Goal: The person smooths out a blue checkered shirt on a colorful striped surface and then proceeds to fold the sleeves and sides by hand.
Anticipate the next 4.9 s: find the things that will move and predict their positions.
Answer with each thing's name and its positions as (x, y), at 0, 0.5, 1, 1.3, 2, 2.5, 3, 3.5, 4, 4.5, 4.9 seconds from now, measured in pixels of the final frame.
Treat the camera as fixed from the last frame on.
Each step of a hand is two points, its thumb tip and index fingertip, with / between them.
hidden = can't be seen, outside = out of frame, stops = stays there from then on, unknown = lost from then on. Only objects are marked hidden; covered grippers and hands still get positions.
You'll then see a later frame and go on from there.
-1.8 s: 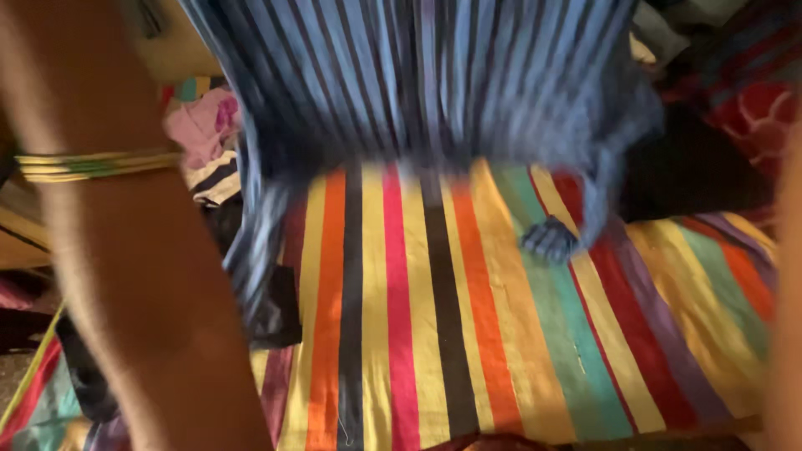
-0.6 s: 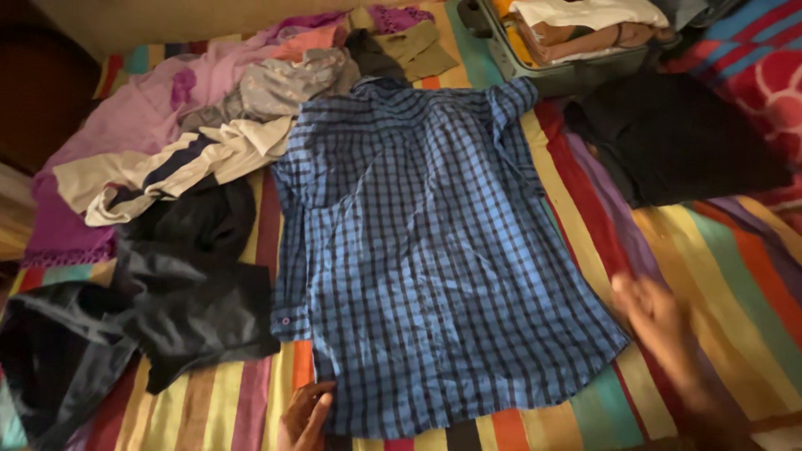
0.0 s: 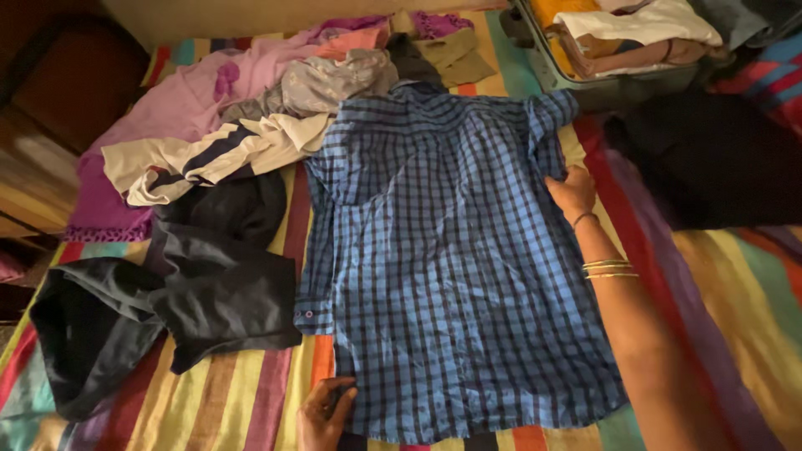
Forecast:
blue checkered shirt: (454, 257) (446, 262) (441, 264) (439, 237) (443, 249) (448, 246) (445, 245) (445, 247) (441, 252) (436, 255) (443, 258)
left hand: (352, 394)/(348, 383) (342, 405)/(340, 395) (342, 419)/(334, 391) (360, 428)/(336, 389) (431, 417)/(435, 405) (476, 436)/(485, 427) (466, 426)/(492, 427) (457, 437)/(477, 436) (455, 428)/(482, 448) (477, 431)/(483, 421) (488, 440)/(474, 420)
right hand: (548, 175)/(563, 171) (761, 157)/(771, 149) (592, 319)/(610, 306) (623, 341)/(612, 334) (650, 350)/(650, 339) (647, 351)/(648, 339) (632, 359)/(641, 344) outside/(483, 402) outside/(506, 429) (603, 283)/(610, 269) (565, 250)/(581, 249)

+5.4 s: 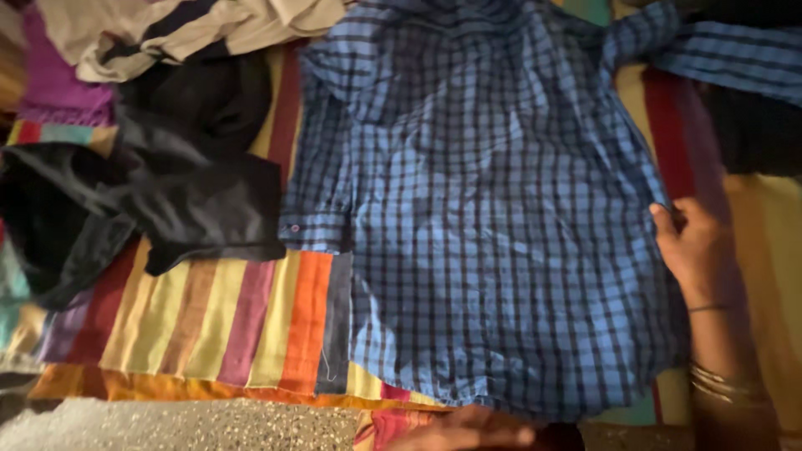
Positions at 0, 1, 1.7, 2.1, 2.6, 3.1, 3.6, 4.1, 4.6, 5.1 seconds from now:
blue checkered shirt: (495, 188) (499, 175) (514, 177) (503, 173) (514, 190) (491, 177) (497, 171) (498, 168) (493, 175) (502, 173)
left hand: (494, 405)/(500, 398) (176, 129)/(160, 107) (376, 313)/(360, 310) (365, 348)/(349, 303) (494, 193)/(489, 141) (567, 142)/(554, 90) (566, 141)/(556, 90) (558, 132)/(545, 79) (351, 47)/(327, 17) (493, 98)/(493, 55)
right hand: (654, 207)/(670, 214) (666, 223)/(670, 234) (687, 229)/(691, 231) (680, 280)/(702, 244) (646, 119)/(661, 100) (678, 9)/(689, 16) (581, 68)/(644, 21) (652, 92)/(664, 76) (658, 91)/(671, 69) (652, 92)/(665, 68)

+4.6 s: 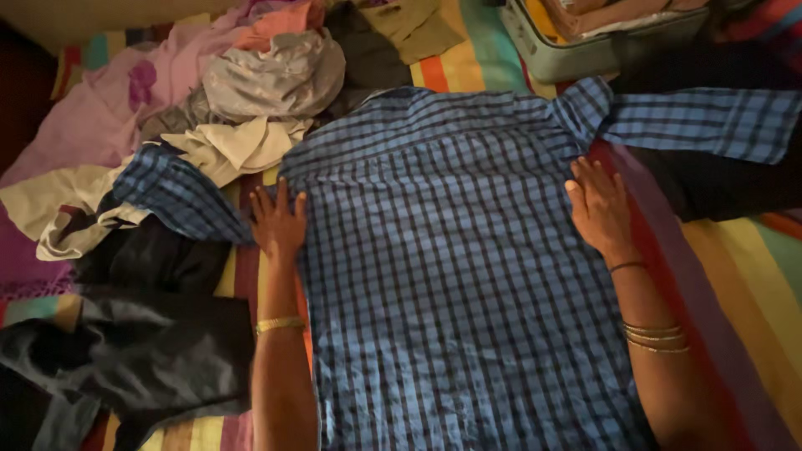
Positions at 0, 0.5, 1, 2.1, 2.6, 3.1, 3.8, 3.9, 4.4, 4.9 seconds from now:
left hand: (301, 195)/(277, 176) (431, 218)/(421, 183) (398, 195)/(368, 172) (377, 190)/(367, 168) (381, 190)/(368, 169) (384, 191)/(371, 169) (387, 192)/(372, 169) (389, 193)/(374, 170) (389, 196)/(375, 174) (403, 193)/(377, 169)
right hand: (571, 185)/(576, 165) (566, 186)/(571, 164) (552, 180)/(567, 159) (406, 215)/(392, 186) (448, 157)/(446, 140) (499, 147)/(511, 118) (488, 186)/(505, 175) (456, 181)/(484, 158) (525, 218)/(562, 195) (588, 253)/(626, 232)

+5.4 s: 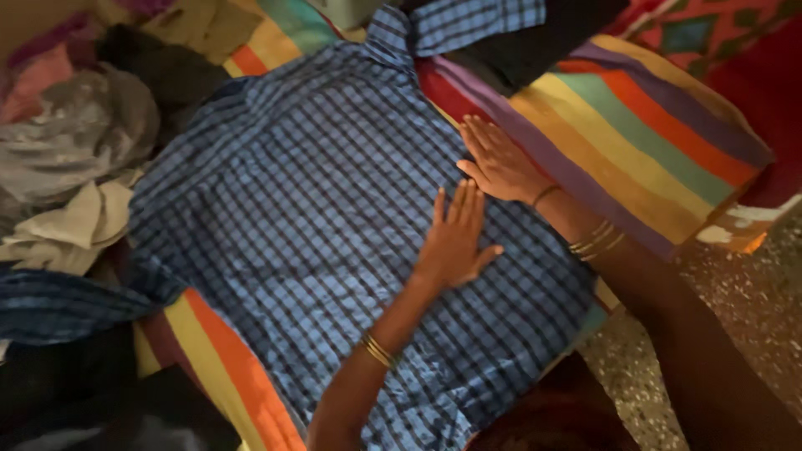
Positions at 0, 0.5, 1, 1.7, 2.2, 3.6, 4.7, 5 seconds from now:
blue checkered shirt: (357, 219) (367, 217) (381, 216) (393, 215) (379, 244) (374, 223) (377, 220) (369, 226)
left hand: (505, 249)/(485, 193) (605, 361)/(603, 316) (519, 328)/(518, 320) (556, 373)/(553, 314) (489, 284)/(459, 239) (163, 281)/(128, 270) (179, 298)/(171, 319) (260, 245)/(221, 226)
right hand: (462, 163)/(466, 124) (470, 164)/(471, 127) (598, 215)/(580, 205) (609, 224)/(593, 219) (503, 282)/(498, 237) (362, 194)/(356, 164) stops

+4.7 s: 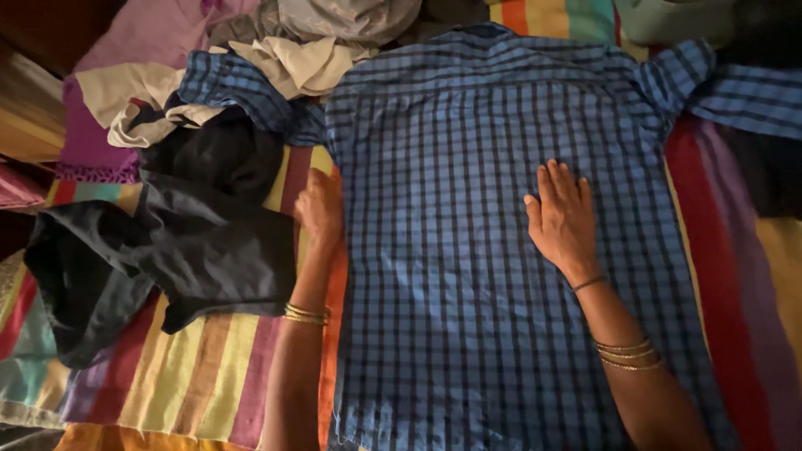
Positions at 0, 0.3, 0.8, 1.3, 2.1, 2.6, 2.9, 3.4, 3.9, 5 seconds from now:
left hand: (334, 173)/(319, 183) (419, 177)/(405, 143) (394, 122)/(385, 90) (452, 127)/(446, 92) (459, 129)/(455, 96) (517, 102)/(504, 65) (410, 79)/(376, 59) (448, 102)/(430, 66) (448, 95)/(430, 62) (448, 93)/(427, 61)
right hand: (529, 196)/(544, 168) (530, 194)/(545, 165) (533, 193)/(549, 163) (525, 183)/(542, 150) (583, 81)/(604, 56) (590, 81)/(609, 56) (587, 79)/(606, 53) (583, 78)/(602, 53) (480, 65)/(499, 34) (566, 64)/(586, 36)

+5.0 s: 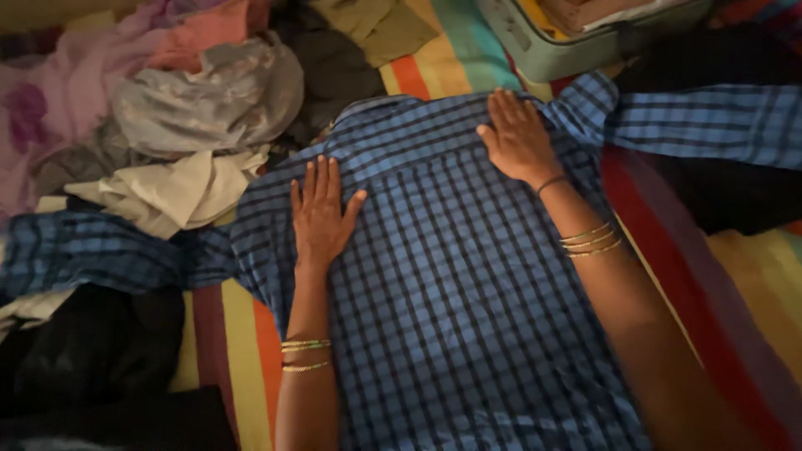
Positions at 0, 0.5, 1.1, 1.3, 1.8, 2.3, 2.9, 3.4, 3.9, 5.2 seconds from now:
left hand: (363, 192)/(329, 161) (385, 180)/(347, 146) (317, 178)/(274, 164) (313, 177)/(265, 168) (265, 192)/(261, 177) (351, 237)/(314, 201) (300, 244)/(255, 226) (298, 247)/(254, 228) (456, 296)/(416, 257) (340, 406)/(298, 372)
right hand: (480, 131)/(490, 99) (484, 134)/(495, 102) (485, 134)/(497, 103) (485, 137)/(498, 106) (483, 141)/(496, 110) (491, 135)/(504, 105) (475, 141)/(493, 111) (538, 196)/(559, 159) (543, 197)/(561, 163) (604, 287)/(621, 246)

